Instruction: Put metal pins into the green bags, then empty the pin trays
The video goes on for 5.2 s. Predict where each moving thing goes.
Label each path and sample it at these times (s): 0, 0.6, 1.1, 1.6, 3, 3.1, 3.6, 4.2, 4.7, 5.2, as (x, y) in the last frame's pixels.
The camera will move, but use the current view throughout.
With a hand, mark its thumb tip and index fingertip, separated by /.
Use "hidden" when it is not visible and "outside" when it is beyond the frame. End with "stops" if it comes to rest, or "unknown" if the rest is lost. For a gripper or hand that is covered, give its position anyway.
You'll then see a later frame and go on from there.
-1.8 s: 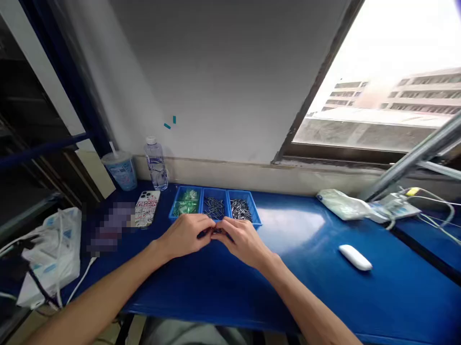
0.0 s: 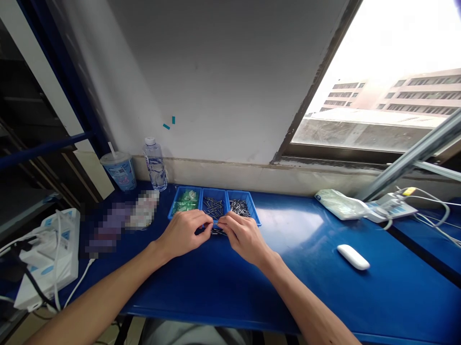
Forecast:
thin metal pin: (215, 222) (216, 221) (218, 220) (217, 221) (220, 218) (231, 205) hidden hidden hidden hidden
thin metal pin: hidden hidden hidden hidden hidden hidden hidden (211, 237) (215, 232) (215, 226)
left hand: (210, 223)/(212, 227) (209, 221)/(210, 225) (209, 221)/(211, 225) (211, 223)/(213, 226) (211, 222)/(212, 224) (212, 224)/(213, 226) (208, 234)/(209, 235) (204, 236)/(204, 238) (211, 232)/(210, 237) (212, 227)/(214, 228)
right hand: (221, 222)/(217, 226) (227, 219)/(221, 223) (228, 218)/(224, 225) (225, 220)/(221, 227) (232, 216)/(228, 224) (237, 209)/(236, 216) (223, 222)/(222, 229) (218, 238)/(217, 242) (219, 231)/(218, 235) (218, 226)/(215, 231)

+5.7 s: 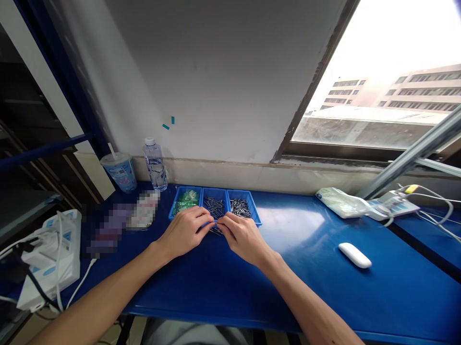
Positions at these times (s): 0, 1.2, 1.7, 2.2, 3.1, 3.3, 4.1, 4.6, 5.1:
thin metal pin: (215, 221) (216, 222) (216, 220) (216, 218) (216, 222) (216, 221) (216, 221) (229, 209) hidden
left hand: (213, 223)/(213, 224) (213, 224)/(215, 226) (212, 222)/(214, 223) (211, 218)/(212, 220) (213, 223)/(215, 225) (212, 222)/(214, 223) (214, 223)/(214, 224) (215, 227)/(217, 229) (210, 236)/(212, 236)
right hand: (221, 223)/(217, 227) (219, 223)/(216, 228) (223, 220)/(218, 224) (226, 217)/(221, 222) (222, 221)/(218, 227) (224, 219)/(220, 225) (222, 220)/(218, 227) (240, 210)/(233, 213) (249, 201)/(244, 197)

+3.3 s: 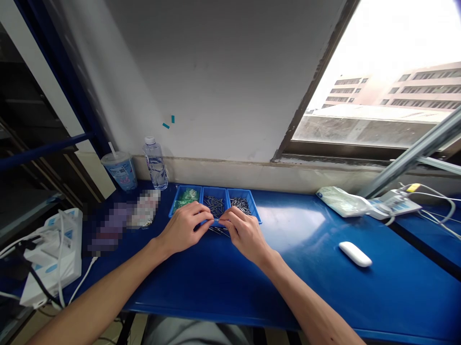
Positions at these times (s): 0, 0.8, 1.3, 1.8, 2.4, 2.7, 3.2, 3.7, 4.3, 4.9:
thin metal pin: (216, 219) (216, 220) (229, 208) hidden hidden hidden hidden hidden hidden hidden
left hand: (212, 220)/(214, 221) (213, 222)/(214, 223) (215, 226)/(217, 227) (210, 235)/(212, 234) (208, 232)/(211, 232) (213, 223)/(214, 227) (214, 221)/(215, 222) (215, 222)/(217, 223) (213, 220)/(213, 223) (212, 219)/(213, 222)
right hand: (224, 217)/(220, 224) (222, 219)/(218, 226) (240, 209)/(233, 212) (249, 199)/(244, 196) (222, 221)/(218, 224) (222, 221)/(217, 223) (222, 221)/(218, 223) (221, 220)/(217, 222) (223, 219)/(219, 223) (227, 217)/(224, 224)

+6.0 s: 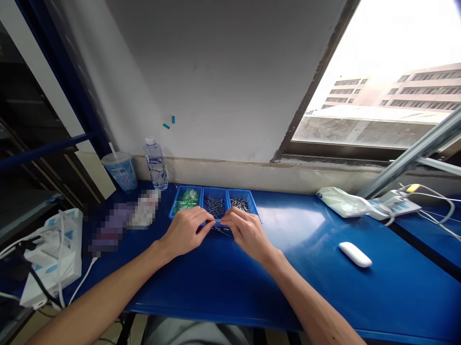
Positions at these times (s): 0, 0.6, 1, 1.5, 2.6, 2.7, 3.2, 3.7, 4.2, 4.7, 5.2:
thin metal pin: (218, 219) (248, 192) hidden hidden hidden hidden hidden hidden hidden hidden hidden
left hand: (214, 222)/(214, 224) (216, 231)/(220, 231) (211, 232)/(214, 231) (212, 234)/(212, 233) (216, 227)/(216, 230) (216, 227)/(218, 229) (216, 225)/(217, 226) stops
right hand: (225, 218)/(222, 226) (251, 196)/(250, 193) (248, 198)/(247, 196) (243, 200)/(242, 199) (222, 225)/(217, 227) stops

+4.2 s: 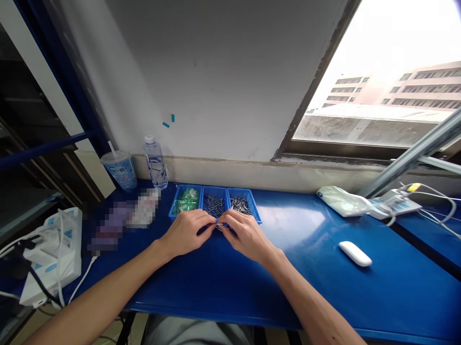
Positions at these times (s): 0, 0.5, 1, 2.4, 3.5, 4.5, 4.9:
thin metal pin: (218, 223) (218, 223) (217, 222) (218, 219) (253, 190) hidden hidden
left hand: (214, 225)/(216, 225) (214, 224)/(216, 225) (214, 223)/(216, 224) (213, 221)/(213, 224) (218, 239)/(222, 232) (215, 227)/(215, 229) (213, 226)/(216, 228)
right hand: (220, 224)/(218, 227) (221, 223)/(218, 226) (220, 222)/(218, 225) (224, 218)/(222, 224) (253, 197)/(256, 196) (220, 221)/(218, 222) (219, 225)/(215, 225)

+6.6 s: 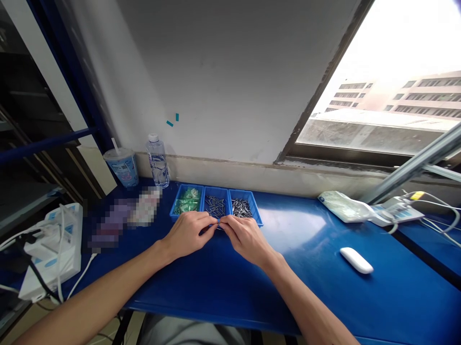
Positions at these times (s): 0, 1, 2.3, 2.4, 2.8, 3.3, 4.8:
thin metal pin: (218, 223) (240, 205) hidden hidden hidden hidden hidden
thin metal pin: hidden hidden (222, 245) (221, 242) (217, 226) (218, 224) (223, 214)
left hand: (216, 224)/(217, 226) (216, 223)/(218, 226) (214, 246)/(215, 249) (214, 246)/(216, 247) (212, 228)/(212, 231) (215, 227)/(215, 229) (211, 218)/(210, 225)
right hand: (221, 223)/(218, 226) (247, 207)/(241, 210) (227, 221)/(222, 222) (225, 222)/(220, 225) (221, 226)/(215, 227) (220, 225)/(217, 227) (237, 213)/(231, 218)

